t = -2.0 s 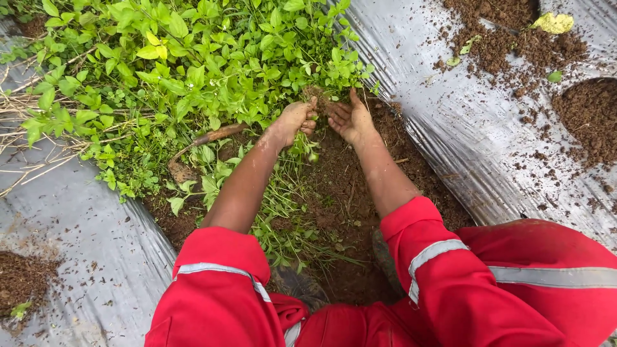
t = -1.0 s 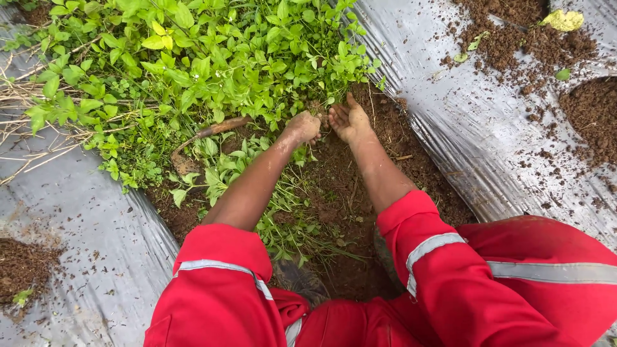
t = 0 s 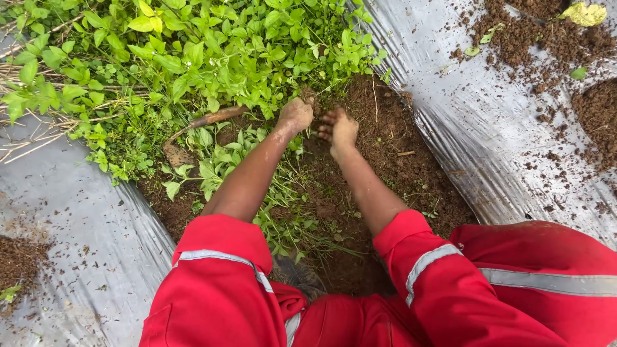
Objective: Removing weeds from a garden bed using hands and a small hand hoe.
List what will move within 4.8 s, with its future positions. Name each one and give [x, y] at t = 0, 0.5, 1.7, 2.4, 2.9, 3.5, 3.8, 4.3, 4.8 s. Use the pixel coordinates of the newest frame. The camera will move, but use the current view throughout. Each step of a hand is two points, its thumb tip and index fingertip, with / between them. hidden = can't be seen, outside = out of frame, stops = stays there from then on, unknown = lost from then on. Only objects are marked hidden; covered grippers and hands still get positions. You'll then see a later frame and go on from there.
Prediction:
bunch of small weeds with muddy roots: [302, 121] [302, 126] [301, 126] [300, 127] [293, 126] [305, 141] [304, 138] [304, 124] [304, 128]
left hand: [313, 109]/[308, 115] [315, 104]/[308, 118] [302, 100]/[301, 115] [319, 123]/[309, 125] [294, 105]/[300, 112] [312, 147]/[313, 152] [315, 132]/[316, 139] [317, 99]/[315, 113] [316, 109]/[311, 120]
right hand: [337, 108]/[328, 113] [339, 98]/[334, 98] [320, 113]/[314, 105] [320, 101]/[325, 101] [306, 119]/[304, 116] [336, 87]/[349, 76] [338, 87]/[338, 86] [325, 115]/[314, 113] [342, 85]/[336, 85]

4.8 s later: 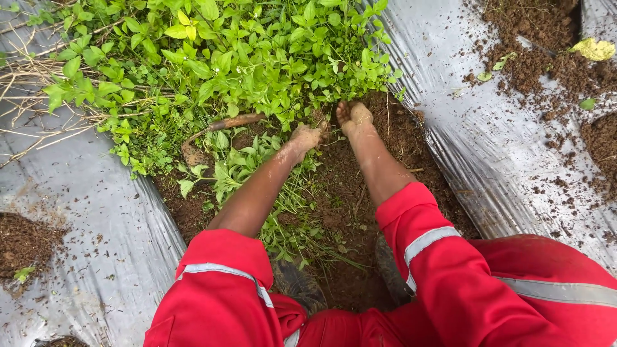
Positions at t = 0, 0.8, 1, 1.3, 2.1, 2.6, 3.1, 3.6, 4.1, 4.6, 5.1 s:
bunch of small weeds with muddy roots: [311, 142] [344, 138] [351, 148] [353, 147] [352, 139] [350, 142] [349, 145] [350, 149] [349, 143] [350, 131] [349, 144]
left hand: [325, 124]/[319, 135] [343, 123]/[336, 134] [349, 125]/[345, 146] [342, 106]/[346, 124] [343, 119]/[352, 131] [341, 124]/[344, 133] [342, 104]/[335, 128] [346, 120]/[352, 136] [348, 108]/[351, 126] [361, 87]/[359, 114] [348, 124]/[351, 134]
right hand: [352, 103]/[346, 103] [355, 103]/[364, 92] [354, 101]/[357, 98] [358, 110]/[356, 108] [368, 87]/[364, 87] [371, 90]/[367, 93] [369, 111]/[363, 119] [382, 69]/[367, 88] [375, 102]/[369, 110] [362, 122]/[357, 131] [369, 85]/[360, 92]

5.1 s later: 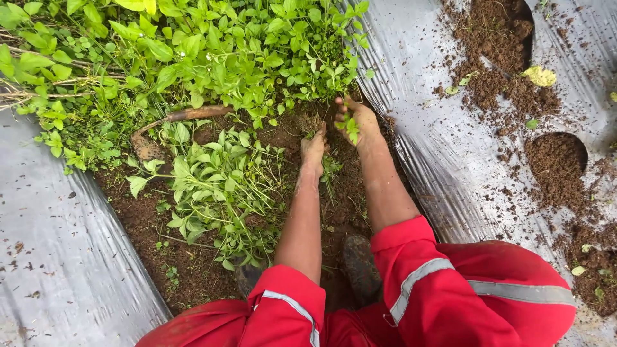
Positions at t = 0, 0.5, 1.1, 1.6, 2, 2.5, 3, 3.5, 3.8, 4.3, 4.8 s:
bunch of small weeds with muddy roots: [323, 150] [315, 147] [321, 154] [321, 153] [319, 152] [310, 148] [318, 148] [320, 144] [320, 146] [320, 146] [318, 153]
left hand: [323, 130]/[325, 140] [321, 132]/[319, 140] [318, 125]/[327, 139] [314, 128]/[320, 136] [315, 128]/[321, 139] [321, 117]/[324, 125] [316, 124]/[320, 138] [327, 124]/[321, 126] [323, 122]/[304, 133] [311, 132]/[317, 139] [316, 131]/[320, 138]
right hand: [348, 94]/[339, 100] [331, 140]/[319, 144] [339, 99]/[337, 102] [342, 112]/[335, 115] [340, 90]/[338, 91] [313, 139]/[309, 138] [339, 104]/[333, 94] [325, 142]/[320, 129] [345, 124]/[345, 122] [334, 102]/[348, 112] [331, 105]/[335, 106]

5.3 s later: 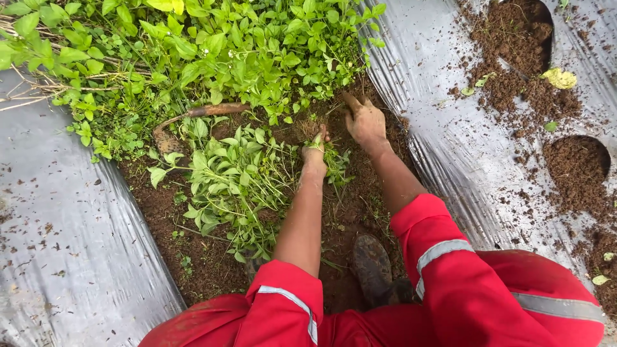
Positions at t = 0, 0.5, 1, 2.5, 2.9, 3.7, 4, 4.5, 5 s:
bunch of small weeds with muddy roots: [329, 154] [333, 151] [337, 143] [345, 144] [342, 151] [336, 149] [335, 155] stops
left hand: [322, 137]/[324, 145] [322, 126]/[327, 137] [323, 125]/[332, 130] [327, 115]/[342, 134] [320, 126]/[339, 132] [329, 138]/[335, 134] [334, 139]/[338, 137] [331, 125]/[338, 142] [341, 122]/[331, 128]
right hand: [347, 113]/[343, 98] [331, 127]/[325, 126] [355, 87]/[352, 73] [348, 105]/[352, 111] [365, 126]/[368, 131] [350, 90]/[352, 89] [365, 89]/[331, 69] [360, 91]/[362, 95] [346, 153]/[338, 140]

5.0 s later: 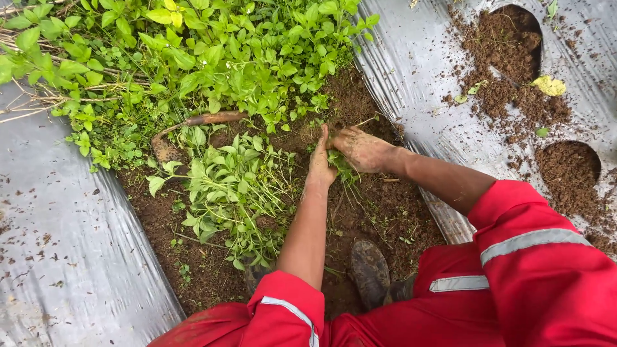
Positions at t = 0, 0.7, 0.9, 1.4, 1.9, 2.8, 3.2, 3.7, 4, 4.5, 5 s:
bunch of small weeds with muddy roots: [335, 159] [329, 164] [328, 165] [333, 162] [337, 160] [328, 173] [328, 167] [342, 145] [298, 130] [285, 160] [281, 147]
left hand: [338, 129]/[329, 134] [330, 143]/[312, 163] [332, 144]/[315, 163] [336, 135]/[334, 155] [336, 123]/[328, 141] [329, 160]/[324, 169] [329, 153]/[325, 164] [321, 107]/[341, 120] [305, 111]/[304, 121] [291, 149]/[283, 162] [290, 129]/[283, 142]
right hand: [344, 158]/[336, 146] [342, 117]/[323, 104] [335, 115]/[321, 97] [340, 118]/[345, 121] [342, 147]/[346, 150] [341, 130]/[317, 117] [343, 114]/[344, 116] [334, 123]/[333, 118] [348, 97]/[338, 87] [321, 113]/[321, 108] [309, 118]/[304, 121]

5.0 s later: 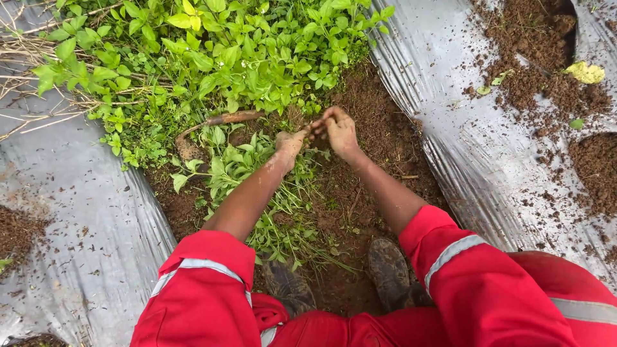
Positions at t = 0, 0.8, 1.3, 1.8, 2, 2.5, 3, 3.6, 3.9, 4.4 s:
right hand: [327, 116]/[321, 119] [322, 114]/[319, 123] [309, 112]/[307, 101] [317, 99]/[316, 109] [333, 103]/[327, 118] [347, 104]/[344, 112] [311, 144]/[307, 117] [328, 121]/[330, 122] [328, 104]/[329, 110] [328, 110]/[333, 104]

